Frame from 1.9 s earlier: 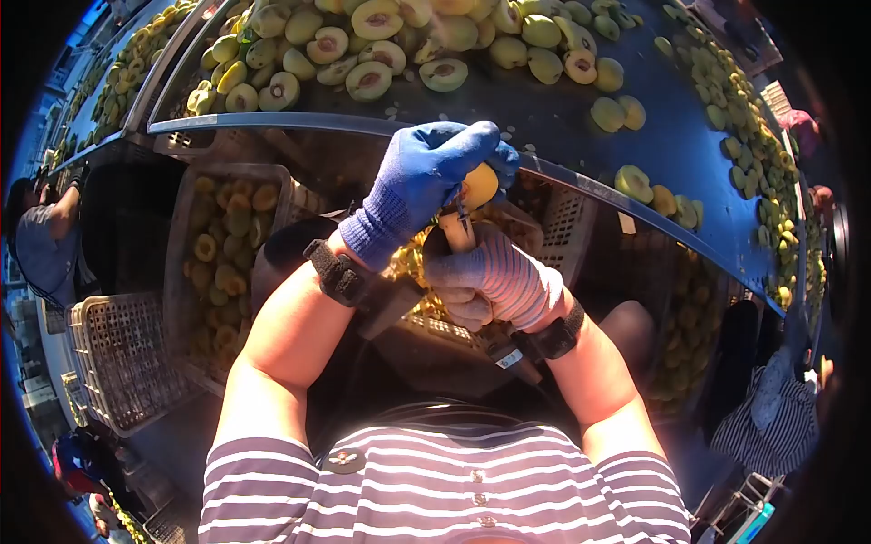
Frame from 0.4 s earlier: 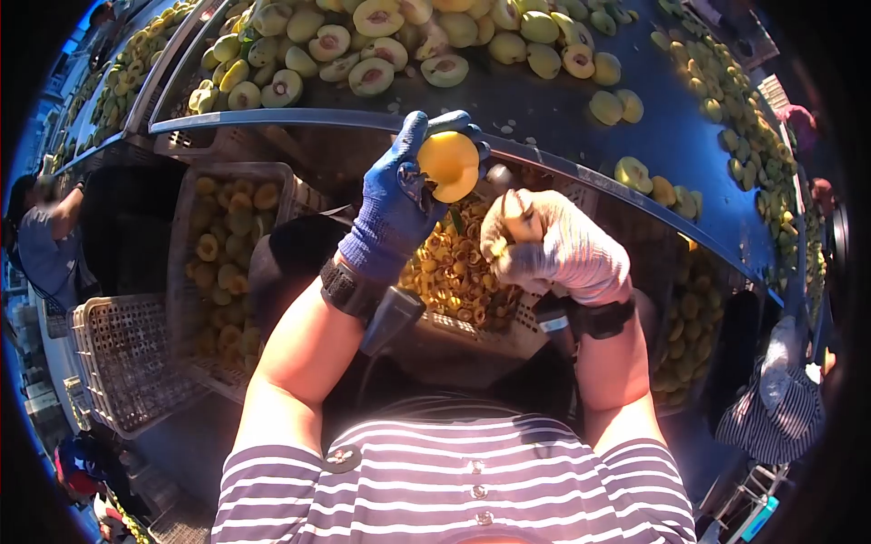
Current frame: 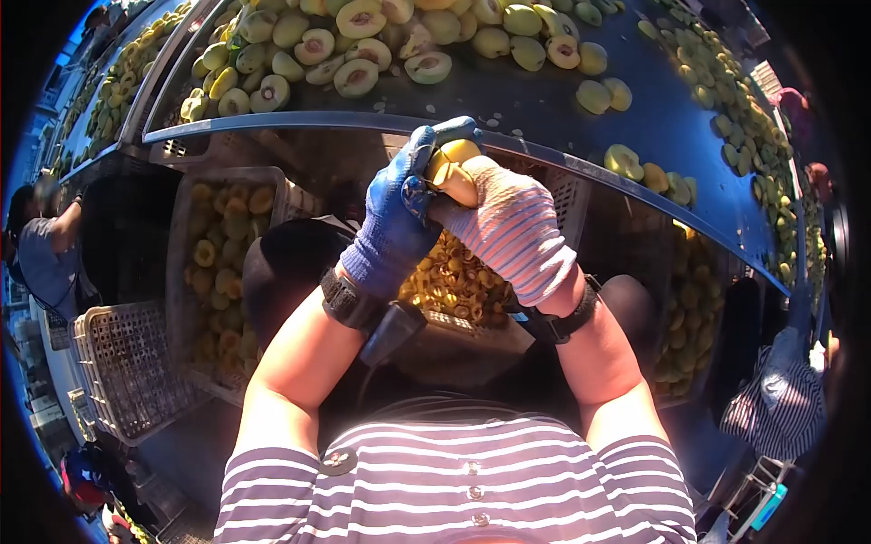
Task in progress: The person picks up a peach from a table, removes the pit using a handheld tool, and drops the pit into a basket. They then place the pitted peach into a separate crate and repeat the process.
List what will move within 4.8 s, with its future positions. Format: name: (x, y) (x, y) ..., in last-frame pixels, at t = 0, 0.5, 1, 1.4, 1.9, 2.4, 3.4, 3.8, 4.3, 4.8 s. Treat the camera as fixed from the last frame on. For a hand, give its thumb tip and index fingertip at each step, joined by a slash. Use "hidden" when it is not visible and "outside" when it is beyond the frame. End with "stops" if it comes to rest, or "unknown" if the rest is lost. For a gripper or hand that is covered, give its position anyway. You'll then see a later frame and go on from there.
wooden-handled pitting tool: (455, 181) (500, 163) (446, 242) (425, 270) (435, 235) (451, 218) (516, 161) (468, 179) (483, 177) (477, 186)
yellow peach half: (453, 165) (429, 166) (162, 323) hidden hidden hidden hidden hidden hidden hidden
pale green peach half: (355, 78) (355, 78) (355, 78) (355, 78) (355, 78) (380, 81) (460, 100) (426, 142) (453, 144) (461, 151)
yellow-green peach half: (370, 56) (370, 56) (370, 56) (370, 56) (370, 56) (391, 63) (529, 122) stops
left hand: (450, 178)/(466, 130) (444, 172)/(434, 120) (150, 307)/(149, 298) (256, 321)/(249, 303) (230, 96)/(236, 83) (393, 87)/(381, 76) (456, 85)/(473, 74) (457, 142)/(459, 93) (482, 151)/(477, 98) (435, 113)/(475, 99)
right hand: (447, 202)/(456, 174) (480, 207)/(492, 205) (442, 272)/(442, 245) (421, 299)/(425, 273) (419, 254)/(435, 239) (428, 248)/(437, 232) (475, 183)/(486, 168) (436, 215)/(444, 173) (451, 205)/(463, 172) (440, 220)/(447, 222)

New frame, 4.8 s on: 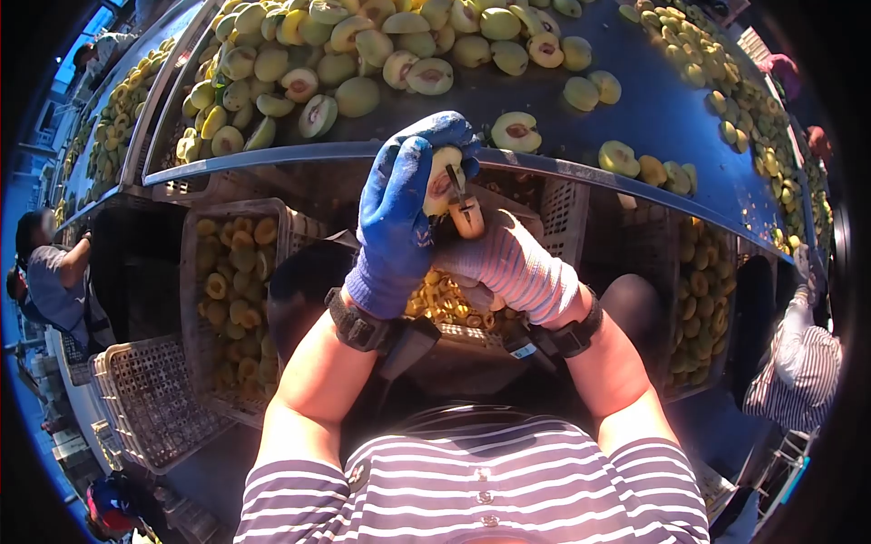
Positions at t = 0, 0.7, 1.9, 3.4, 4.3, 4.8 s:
wooden-handled pitting tool: (464, 211) (459, 217) (452, 241) (421, 302) (447, 294) (442, 285)
pale green peach half: (442, 180) (453, 176) (460, 203) hidden hidden hidden
left hand: (410, 146)/(451, 124) (436, 118)/(463, 133) (469, 174)/(489, 155) (267, 341)/(257, 325) (260, 246)/(255, 231) (260, 234)/(253, 231)
right hand: (430, 249)/(438, 249) (428, 260)/(453, 265) (433, 292)/(451, 290) (418, 328)/(428, 316) (439, 318)/(451, 301) (441, 313)/(441, 293)

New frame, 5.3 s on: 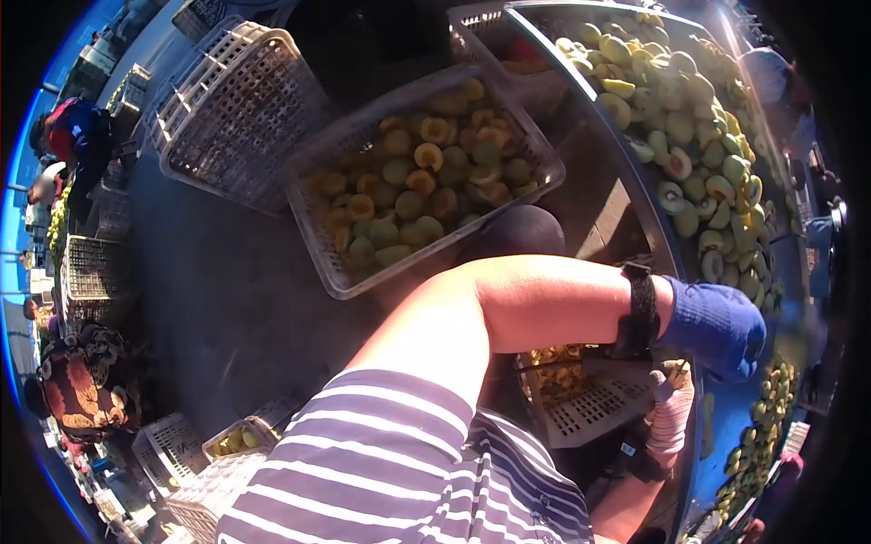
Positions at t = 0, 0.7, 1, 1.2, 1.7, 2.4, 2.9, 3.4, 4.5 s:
wooden-handled pitting tool: (675, 377) (719, 329) (730, 344) (691, 372) (685, 364) (686, 366) (685, 371) (693, 382) (687, 384)
yellow-green peach half: hidden (716, 339) (742, 336) (729, 349) (727, 362) (726, 363) (721, 370) (720, 383) (682, 321)
left hand: (735, 365)/(727, 355) (736, 283)/(733, 281) (737, 317)/(744, 312) (731, 334)/(739, 330) (741, 335)/(734, 348) (739, 348)/(736, 351) (743, 350)/(727, 359) (737, 368)/(720, 376) (687, 327)/(719, 309)
right hand: (654, 373)/(660, 369) (706, 337)/(707, 335) (723, 339)/(722, 332) (678, 365)/(693, 356) (678, 364)/(690, 361) (673, 365)/(675, 356) (670, 367)/(669, 364) (678, 386)/(677, 395) (666, 389)/(677, 378)

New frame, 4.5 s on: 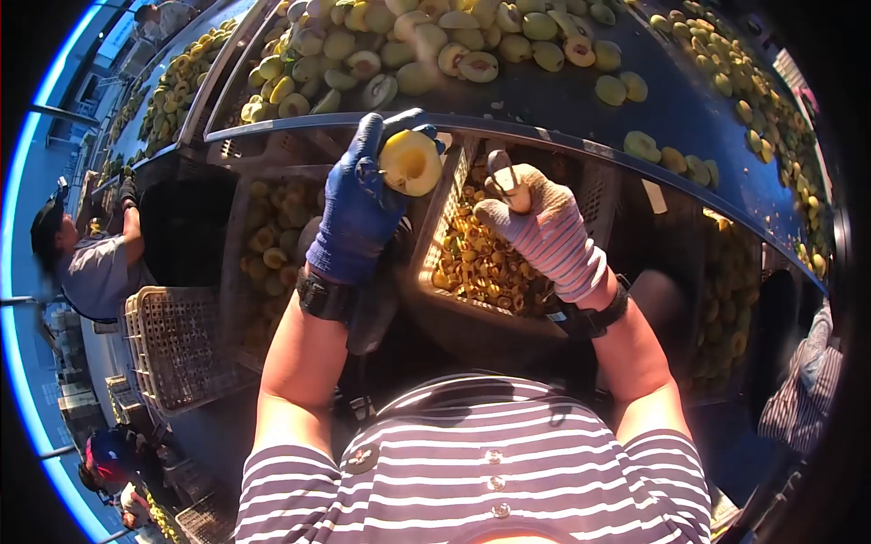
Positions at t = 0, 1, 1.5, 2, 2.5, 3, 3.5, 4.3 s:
wooden-handled pitting tool: (506, 181) (544, 206) (574, 137) (541, 129) (528, 147) (512, 160) (508, 162) (502, 171)
yellow-green peach half: (410, 163) (276, 204) hidden hidden hidden hidden hidden hidden
green peach half with pit: (380, 91) (380, 91) (425, 105) (502, 136) (501, 114) (496, 130) (504, 125) (503, 132)
left hand: (408, 164)/(404, 115) (257, 150)/(259, 138) (422, 85)/(416, 60) (494, 147)/(503, 96) (516, 117)/(511, 81) (504, 120)/(499, 101) (506, 110)/(504, 88) (500, 101)/(508, 112)
right hand: (478, 215)/(490, 191) (545, 224)/(550, 201) (541, 154)/(550, 147) (515, 151)/(522, 126) (498, 166)/(512, 137) (499, 174)/(496, 152) (481, 197)/(479, 179) (474, 197)/(477, 193)

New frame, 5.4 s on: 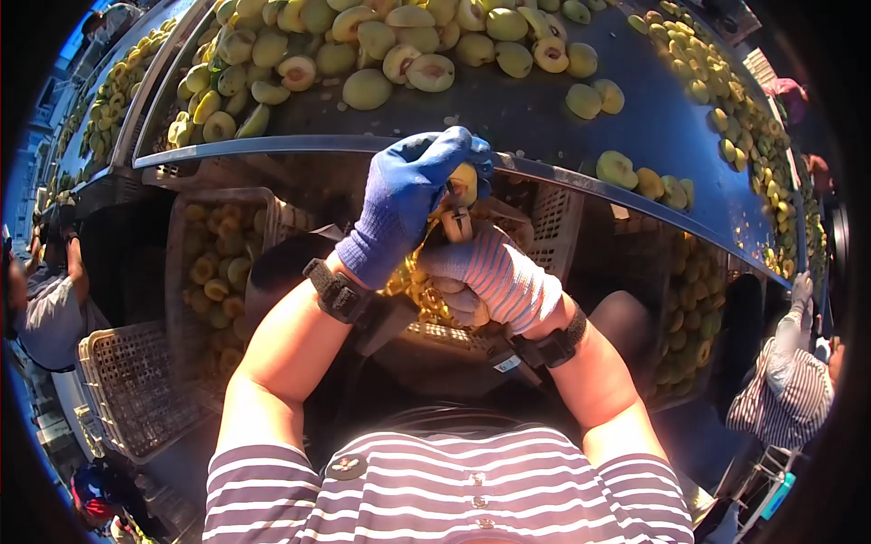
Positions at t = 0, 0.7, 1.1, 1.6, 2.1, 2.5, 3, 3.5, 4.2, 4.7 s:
wooden-handled pitting tool: (456, 222) (450, 221) (451, 235) (446, 243) (443, 247) (429, 267) (478, 283) (477, 276) (480, 262) (491, 212)
green peach half with pit: (460, 184) (456, 183) (463, 203) (461, 208) (463, 215) (455, 243) (387, 202) (199, 336) hidden hidden
left hand: (466, 137)/(480, 150) (452, 132)/(471, 146) (477, 156)/(484, 174) (466, 153)/(484, 183) (484, 164)/(488, 194) (482, 206)/(481, 231) (349, 141)/(420, 143) (183, 312)/(193, 318) (197, 280)/(196, 281) (391, 77)/(383, 67)
right hand: (420, 258)/(432, 254) (403, 249)/(418, 244) (420, 272)/(445, 273) (416, 286)/(444, 288) (412, 288)/(444, 291) (411, 320)/(440, 317) (473, 323)/(483, 306) (492, 299)/(490, 294) (482, 281)/(492, 261) (481, 246)/(486, 209)

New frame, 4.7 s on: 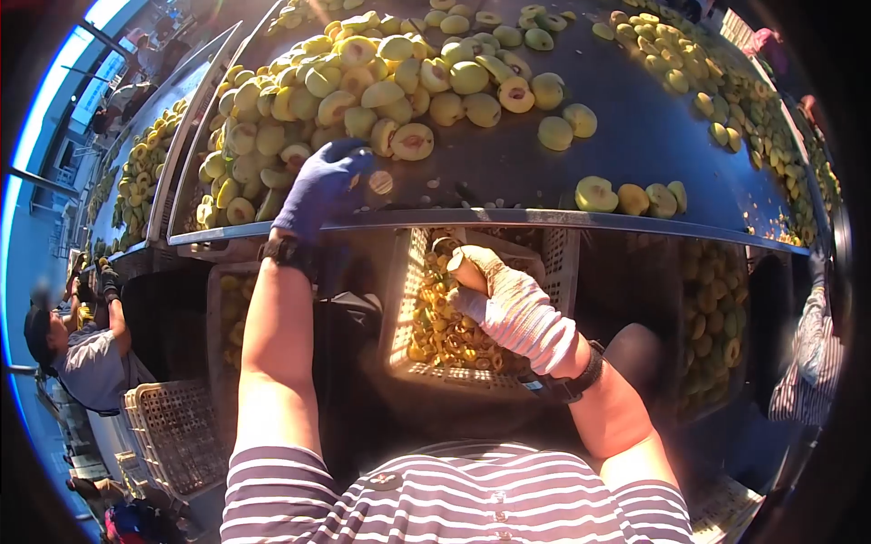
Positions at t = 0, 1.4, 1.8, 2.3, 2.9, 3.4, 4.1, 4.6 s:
wooden-handled pitting tool: (463, 267) (427, 280) (425, 297) (489, 324) (473, 320) (468, 266) (497, 217) (479, 221)
green-skinned peach half: (350, 160) (422, 237) (434, 263) (385, 270) hidden hidden hidden hidden
yellow peach half with red center: (385, 136) (385, 136) (385, 136) (385, 136) (385, 136) (411, 182) (455, 218) (433, 235)
pale green peach half with red center: (412, 141) (412, 141) (412, 141) (412, 141) (412, 141) (444, 160) (434, 180) (434, 180)
left hand: (369, 158)/(364, 147) (417, 221)/(415, 184) (427, 239)/(453, 209) (343, 256)/(373, 221) (350, 162)/(335, 139) (408, 175)/(395, 160) (438, 233)/(428, 211) (406, 227)/(409, 188)
right hand: (456, 298)/(460, 263) (406, 320)/(428, 320) (421, 342)/(429, 339) (489, 358)/(499, 334) (485, 337)/(490, 317) (454, 295)/(466, 269) (457, 233)/(454, 224) (449, 240)/(443, 237)

